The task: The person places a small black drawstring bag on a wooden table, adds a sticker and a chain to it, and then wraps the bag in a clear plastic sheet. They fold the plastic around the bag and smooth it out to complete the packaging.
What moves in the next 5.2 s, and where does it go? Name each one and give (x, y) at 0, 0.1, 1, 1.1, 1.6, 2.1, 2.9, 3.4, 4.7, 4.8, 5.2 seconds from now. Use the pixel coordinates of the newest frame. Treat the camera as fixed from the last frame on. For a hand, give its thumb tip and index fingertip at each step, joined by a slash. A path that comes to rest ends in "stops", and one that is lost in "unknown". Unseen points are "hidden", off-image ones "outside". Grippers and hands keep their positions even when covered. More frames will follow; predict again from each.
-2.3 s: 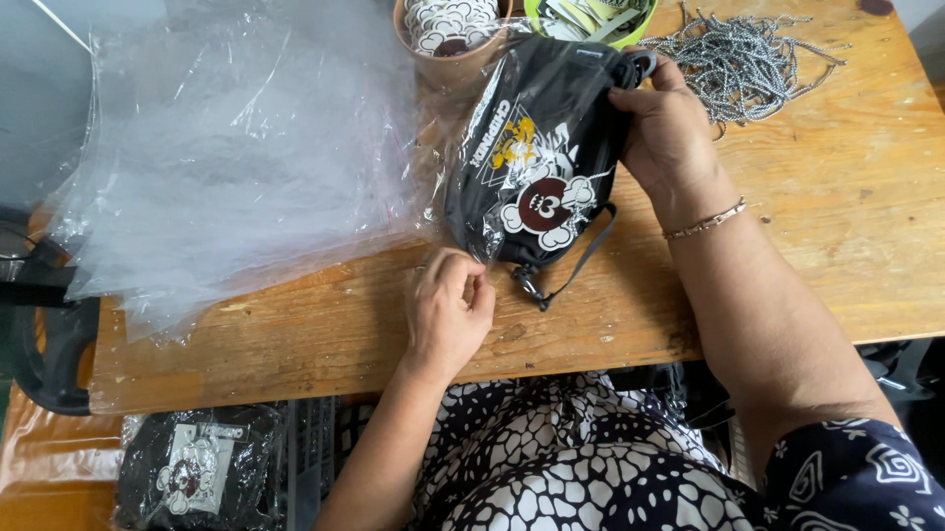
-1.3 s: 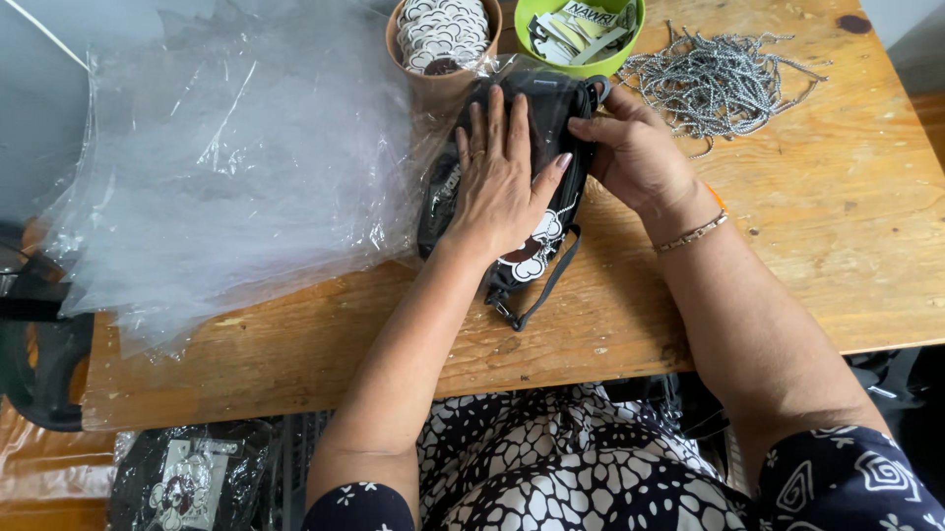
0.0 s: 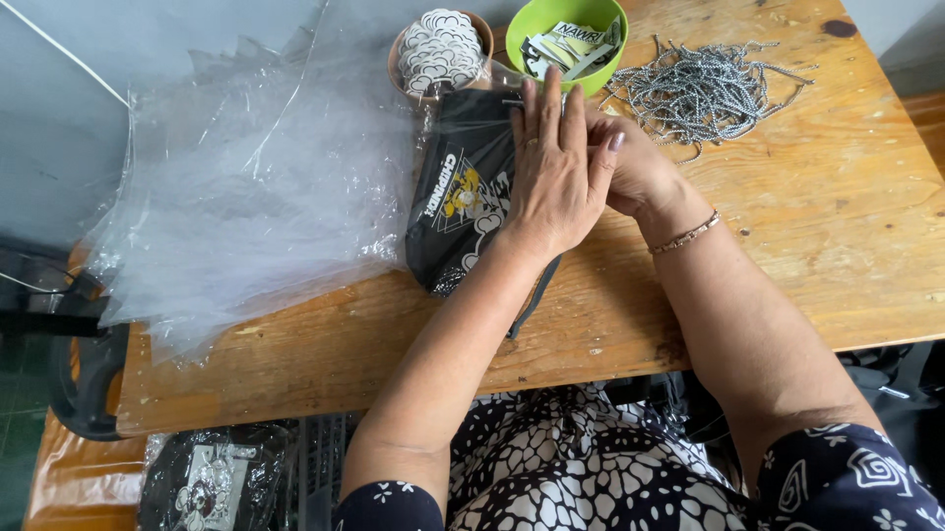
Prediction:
black printed pouch with skull tag: (480, 192) (479, 197) (468, 207) (467, 207) (500, 213) (492, 212) (500, 160) (501, 122) (519, 178) (525, 176) (526, 185)
clear plastic bag: (465, 177) (465, 182) (453, 196) (452, 197) (485, 207) (485, 206) (494, 177) (500, 150) (520, 223) (523, 222) (523, 230)
left hand: (616, 138)/(578, 83) (613, 144)/(582, 93) (582, 230)/(531, 160) (586, 232)/(533, 162) (538, 132)/(503, 92) (530, 141)/(488, 121) (434, 77)/(418, 54) (400, 41)/(403, 45) (415, 137)/(410, 146) (417, 139)/(410, 157) (431, 146)/(426, 147)
right hand: (560, 145)/(558, 147) (572, 157)/(578, 162) (537, 163)/(538, 148) (538, 158)/(544, 148) (552, 137)/(544, 121) (544, 144)/(530, 114) (577, 127)/(583, 97) (622, 64)/(612, 60) (613, 94)/(607, 78) (613, 86)/(625, 69) (606, 98)/(613, 91)

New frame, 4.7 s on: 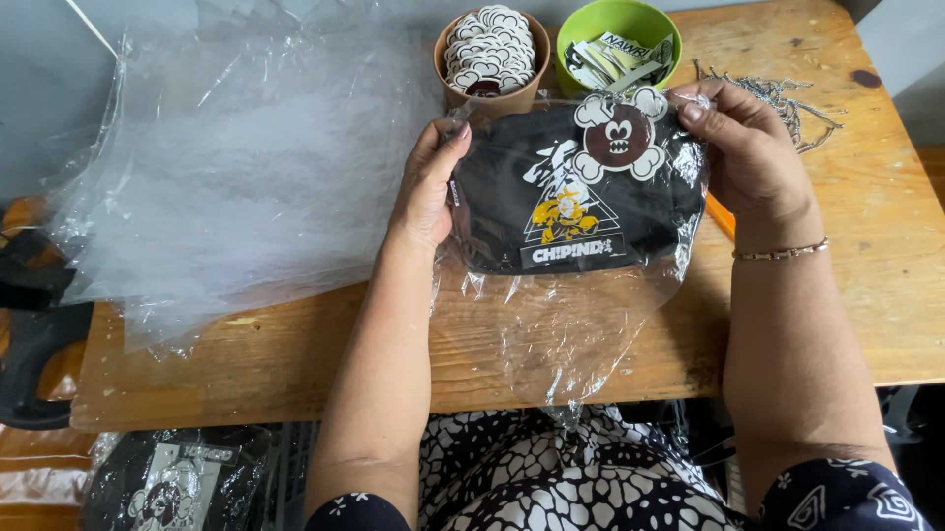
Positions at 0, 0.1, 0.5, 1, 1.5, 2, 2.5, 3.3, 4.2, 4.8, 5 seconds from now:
black printed pouch with skull tag: (573, 189) (580, 187) (579, 197) (580, 194) (582, 200) (570, 204) (570, 216) (591, 243) (593, 273) (586, 234) (581, 242)
clear plastic bag: (569, 236) (572, 235) (570, 243) (572, 240) (572, 244) (563, 246) (561, 255) (572, 281) (572, 292) (558, 275) (554, 279)
left hand: (466, 132)/(459, 140) (470, 135)/(458, 153) (483, 144)/(475, 144) (481, 144)/(470, 151) (484, 146)/(483, 144) (473, 144)/(478, 140) (486, 147)/(490, 140) (522, 161)/(526, 158) (530, 165)/(529, 158) (514, 162)/(477, 190) (518, 166)/(523, 168)
right hand: (687, 114)/(681, 98) (685, 107)/(699, 91) (677, 118)/(686, 111) (691, 107)/(713, 96) (689, 109)/(704, 110) (668, 119)/(681, 120) (625, 170)/(632, 137) (602, 194)/(605, 157) (596, 219)/(618, 230) (620, 184)/(643, 203) (613, 203)/(616, 210)

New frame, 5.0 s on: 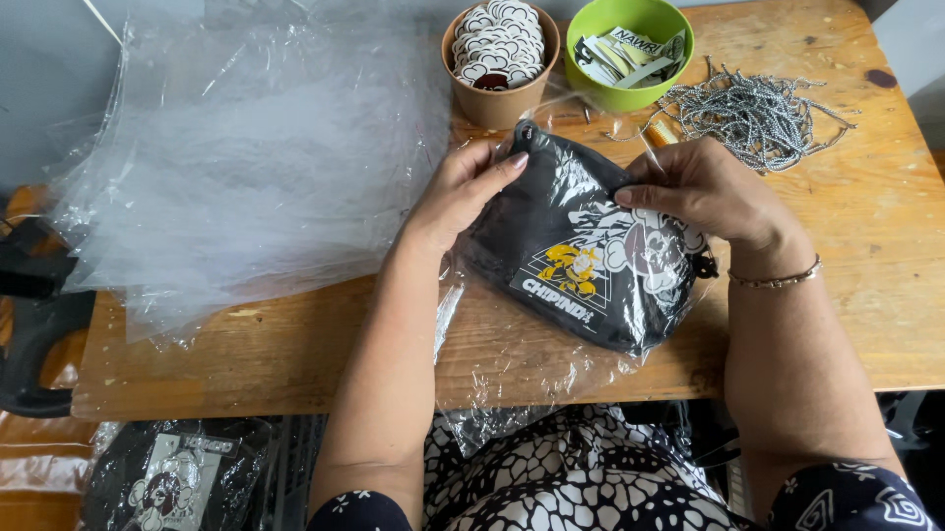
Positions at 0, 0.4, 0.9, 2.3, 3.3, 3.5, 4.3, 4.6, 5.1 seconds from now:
black printed pouch with skull tag: (586, 239) (589, 247) (591, 250) (606, 211) (618, 210) (618, 213) (618, 223) (614, 226) (592, 234)
clear plastic bag: (558, 276) (561, 282) (561, 285) (547, 260) (550, 243) (553, 241) (542, 243) (539, 246) (521, 249)
left hand: (524, 161)/(529, 163) (531, 167)/(541, 147) (531, 174)/(540, 144) (492, 225)/(465, 162) (522, 177)/(477, 120) (577, 216)/(524, 170) (634, 205)/(571, 144) (648, 206)/(589, 136) (656, 200)/(588, 137)
right hand: (619, 200)/(622, 207) (617, 211)/(629, 220) (620, 215)/(625, 184) (632, 162)/(632, 143) (648, 161)/(675, 153) (644, 169)/(676, 159) (645, 162)/(658, 168) (638, 167)/(649, 170) (623, 169)/(636, 185)

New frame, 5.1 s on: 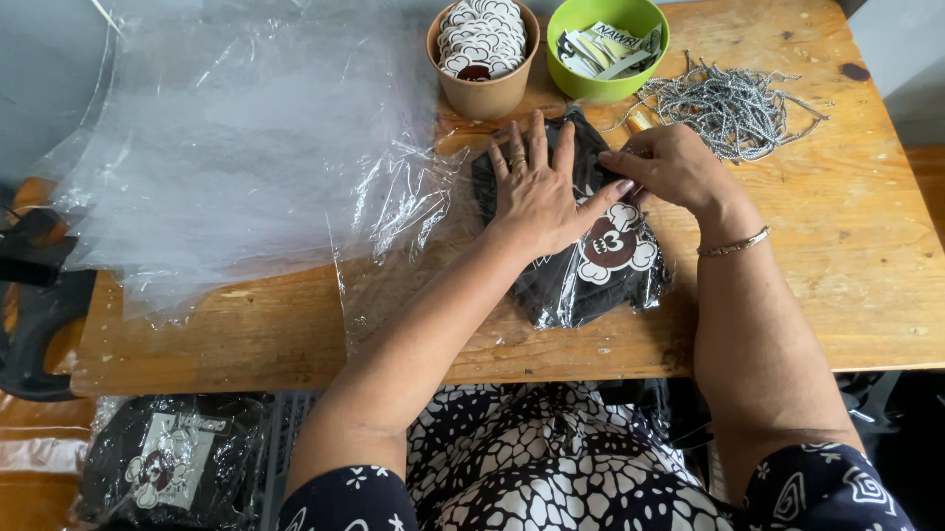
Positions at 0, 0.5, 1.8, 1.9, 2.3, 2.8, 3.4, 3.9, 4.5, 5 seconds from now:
black printed pouch with skull tag: (570, 218) (567, 219) (536, 239) (538, 237) (524, 240) (502, 242) (506, 236) (489, 221) (498, 236) (496, 225)
clear plastic bag: (502, 233) (497, 236) (466, 242) (468, 240) (458, 239) (443, 237) (449, 238) (437, 224) (456, 232) (453, 229)
left hand: (626, 183)/(566, 124) (614, 191)/(565, 118) (644, 196)/(564, 120) (636, 198)/(566, 123) (592, 192)/(557, 114) (558, 205)/(535, 131) (572, 216)/(544, 150) (537, 184)/(505, 115) (595, 178)/(561, 152) (637, 212)/(576, 175)
right hand: (600, 156)/(615, 172) (604, 154)/(611, 152) (640, 114)/(589, 150) (641, 129)/(587, 147) (607, 169)/(592, 154) (576, 215)/(578, 233) (571, 194)/(580, 216) (564, 263)/(572, 280) (603, 211)/(629, 225) (567, 225)/(577, 229)

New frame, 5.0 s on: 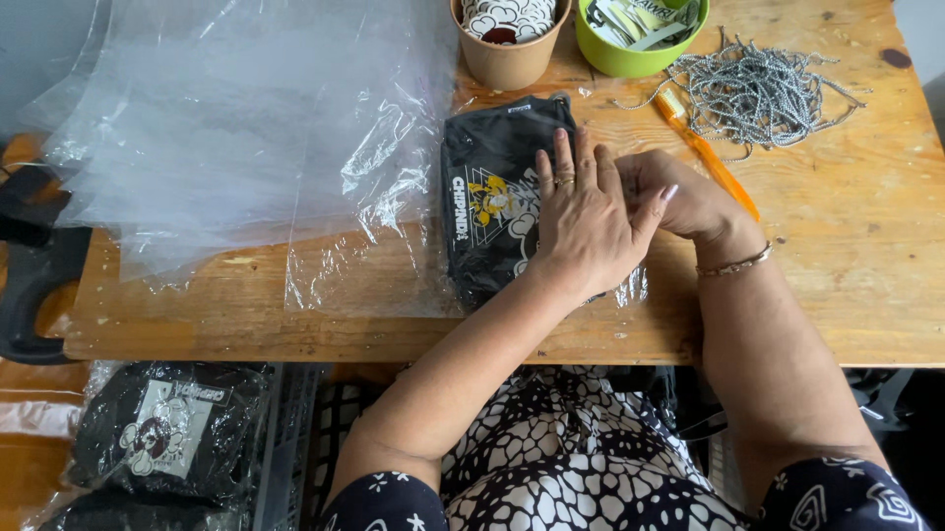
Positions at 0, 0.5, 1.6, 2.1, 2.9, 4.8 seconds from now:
black printed pouch with skull tag: (517, 199) (516, 198) (504, 200) (509, 198) (533, 178) (649, 153)
clear plastic bag: (470, 202) (469, 200) (462, 202) (464, 200) (499, 184) (660, 138)
left hand: (670, 190)/(603, 150) (611, 234)/(595, 203) (591, 203)/(574, 160) (561, 210)/(584, 143) (622, 180)/(618, 122) (539, 228)/(526, 41)
right hand: (589, 203)/(598, 208) (605, 199)/(610, 197) (607, 182)/(618, 185) (607, 191)/(602, 188) (640, 142)/(630, 126) unknown

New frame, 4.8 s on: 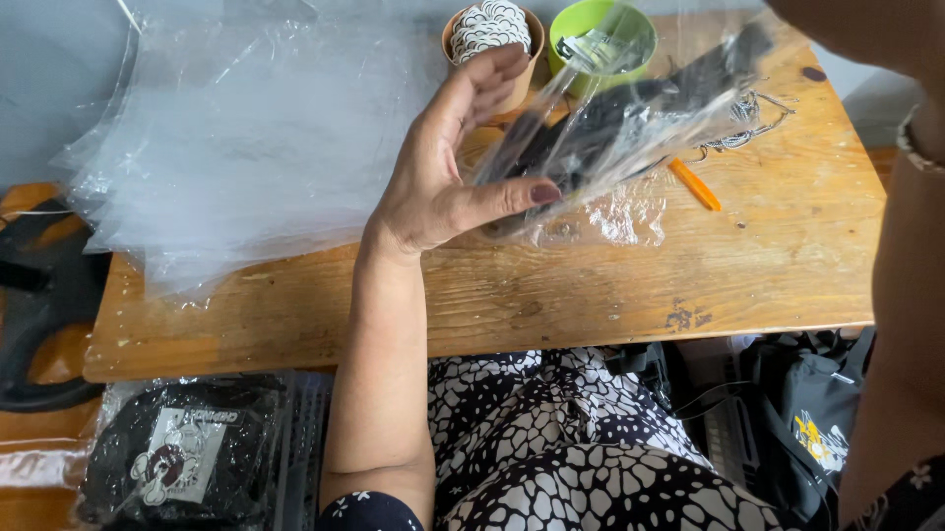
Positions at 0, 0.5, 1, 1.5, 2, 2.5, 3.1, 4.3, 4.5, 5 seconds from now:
black printed pouch with skull tag: (620, 130) (606, 168) (539, 224) (538, 232) (544, 237) (547, 252) (541, 245) (538, 237) (538, 233) (537, 225)
clear plastic bag: (628, 118) (627, 132) (535, 182) (534, 189) (537, 194) (537, 210) (537, 204) stops
left hand: (542, 192)/(519, 56) (539, 212)/(549, 137) (469, 115)/(475, 129) (454, 176)/(446, 185) (459, 162)/(444, 182) (489, 173)/(475, 168) (509, 197)/(455, 146) (542, 322)/(550, 286) (544, 310)/(546, 294) (533, 275)/(532, 276)

